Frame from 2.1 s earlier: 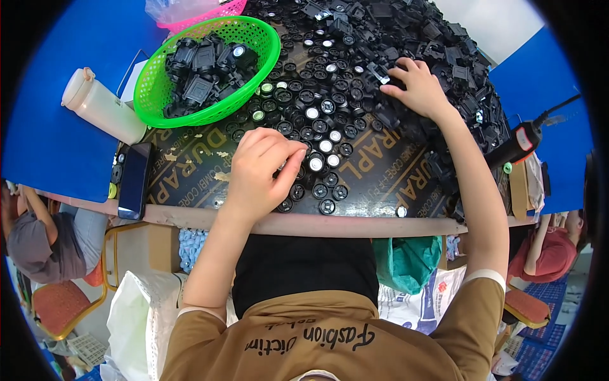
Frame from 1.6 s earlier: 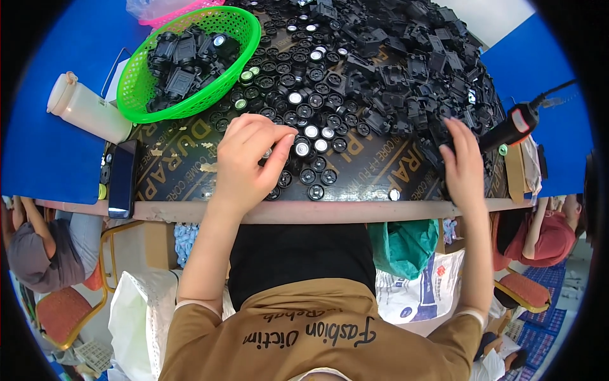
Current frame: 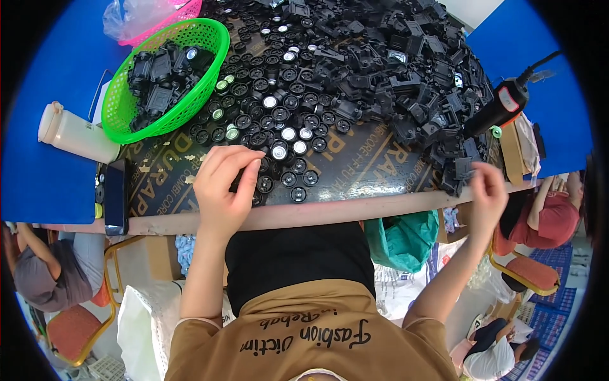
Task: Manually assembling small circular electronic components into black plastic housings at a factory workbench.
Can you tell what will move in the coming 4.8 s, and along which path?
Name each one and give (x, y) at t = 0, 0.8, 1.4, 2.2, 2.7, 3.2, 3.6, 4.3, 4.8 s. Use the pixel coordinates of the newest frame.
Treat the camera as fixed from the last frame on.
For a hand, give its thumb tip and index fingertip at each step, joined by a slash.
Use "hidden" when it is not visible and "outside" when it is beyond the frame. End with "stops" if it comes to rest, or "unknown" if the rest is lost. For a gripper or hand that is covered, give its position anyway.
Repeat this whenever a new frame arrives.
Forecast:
black plastic toy chassis: hidden hidden (380, 94) (327, 155) (250, 198) (295, 202) (308, 207) (321, 221) (291, 191)
black wheel with silver hub: hidden hidden hidden hidden hidden hidden (342, 162) (323, 216) (294, 178)
left hand: (256, 163)/(258, 158) (259, 160)/(260, 154) (259, 160)/(261, 154) (344, 159)/(330, 119) (277, 209)/(271, 177) (315, 204)/(296, 186) (316, 198)/(306, 190) (317, 209)/(308, 203) (315, 192)/(299, 141)
right hand: (475, 171)/(473, 164) (371, 123)/(378, 80) (397, 81)/(395, 76) (391, 166)/(393, 148) (352, 142)/(347, 127) (326, 158)/(327, 142) (337, 165)/(339, 155) (323, 220)/(320, 185) (365, 141)/(342, 148)

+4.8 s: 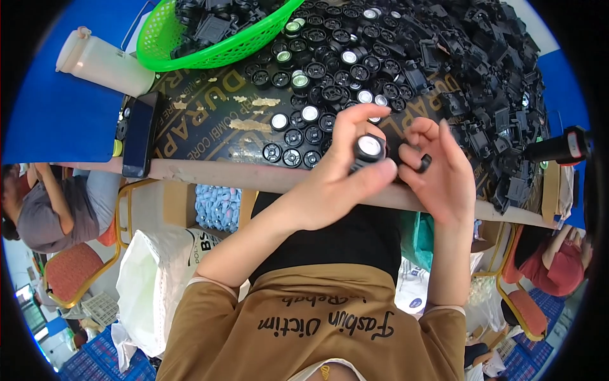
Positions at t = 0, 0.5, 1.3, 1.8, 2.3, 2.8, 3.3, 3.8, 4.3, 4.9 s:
black plastic toy chassis: (363, 162) (369, 114) (366, 147) hidden hidden hidden hidden hidden hidden hidden
black plastic toy chassis: hidden hidden hidden (459, 158) (379, 188) (319, 168) (357, 149) (371, 165) (380, 196) (375, 173)
black wheel with silver hub: (423, 163) (403, 168) (377, 180) hidden hidden hidden hidden hidden hidden hidden
black wheel with silver hub: hidden hidden hidden hidden hidden (375, 159) (393, 155) (416, 180) (390, 194) (388, 173)
left hand: (393, 171)/(382, 108) (334, 71)/(372, 82) (329, 120)/(368, 103) unknown
right hand: (446, 129)/(419, 129) (394, 175)/(409, 153) (381, 175)/(390, 153) (452, 159)/(459, 144) (400, 196)/(408, 181) (382, 164)/(383, 150) (391, 163)/(386, 135) (409, 187)/(415, 163) (391, 191)/(398, 152) (397, 167)/(403, 152)

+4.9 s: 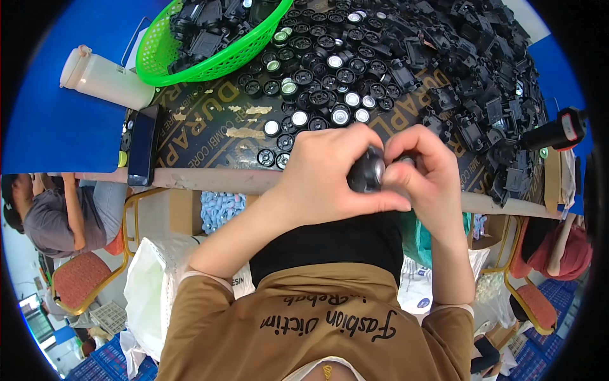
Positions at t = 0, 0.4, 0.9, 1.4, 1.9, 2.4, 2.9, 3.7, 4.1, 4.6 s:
black plastic toy chassis: (364, 172) (342, 124) (366, 157) (353, 157) hidden hidden hidden hidden hidden hidden
black plastic toy chassis: (436, 125) (436, 125) (436, 125) (436, 125) (430, 127) (395, 161) (365, 162) (334, 145) (329, 145) hidden
black wheel with silver hub: (406, 162) (405, 168) (370, 189) (365, 192) hidden hidden hidden hidden hidden hidden
black wheel with silver hub: hidden hidden hidden hidden hidden hidden hidden hidden (380, 82) (393, 110)
left hand: (396, 201)/(374, 151) (306, 82)/(354, 90) (321, 94)/(373, 107) (334, 130)/(365, 123) outside (393, 176)/(399, 131) (347, 133)/(370, 119) (304, 120)/(358, 121) (298, 118)/(352, 118) (352, 166)/(352, 122)
right hand: (386, 165)/(391, 151) (386, 176)/(414, 156) (373, 186)/(380, 184) (362, 192)/(374, 169) (429, 137)/(437, 113) (411, 146)/(408, 141) (383, 110)/(393, 80) (380, 114)/(373, 95) (384, 95)/(380, 79) (389, 127)/(391, 92)

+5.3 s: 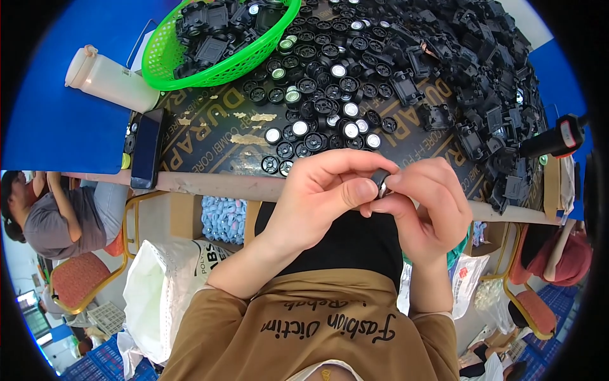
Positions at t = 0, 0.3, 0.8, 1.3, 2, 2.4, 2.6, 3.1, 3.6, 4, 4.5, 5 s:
black wheel with silver hub: (380, 183) (376, 183) (393, 211) (400, 213) (390, 195) (387, 192) (390, 190) (389, 189) (404, 230) (417, 235) (405, 203) (422, 175)
left hand: (373, 186)/(388, 165) (371, 181)/(384, 166) (386, 220)/(410, 181) (370, 218)/(418, 183) (371, 190)/(388, 176) (374, 182)/(374, 177) (380, 183)/(376, 180) (379, 197)/(382, 178) (382, 243)/(391, 236) (396, 246)/(406, 253) (390, 211)/(398, 196) (346, 167)/(360, 152)
right hand: (371, 200)/(392, 179) (372, 196)/(389, 181) (402, 204)/(406, 172) (390, 232)/(440, 178) (391, 200)/(397, 176) (387, 201)/(392, 182) (390, 197)/(398, 185) (391, 200)/(398, 183) (408, 232)/(412, 215) (436, 244)/(420, 216) (404, 209)/(408, 190) (434, 173)/(419, 151)

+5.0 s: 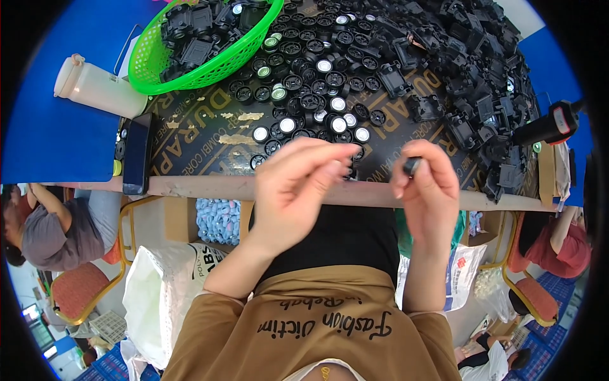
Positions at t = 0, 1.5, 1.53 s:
black wheel with silver hub: (412, 167) (400, 172) (400, 175)
left hand: (334, 162)/(348, 146) (375, 205)/(376, 132) (378, 213)/(380, 138)
right hand: (424, 163)/(408, 142) (406, 176)/(398, 156) (407, 179)/(398, 160)

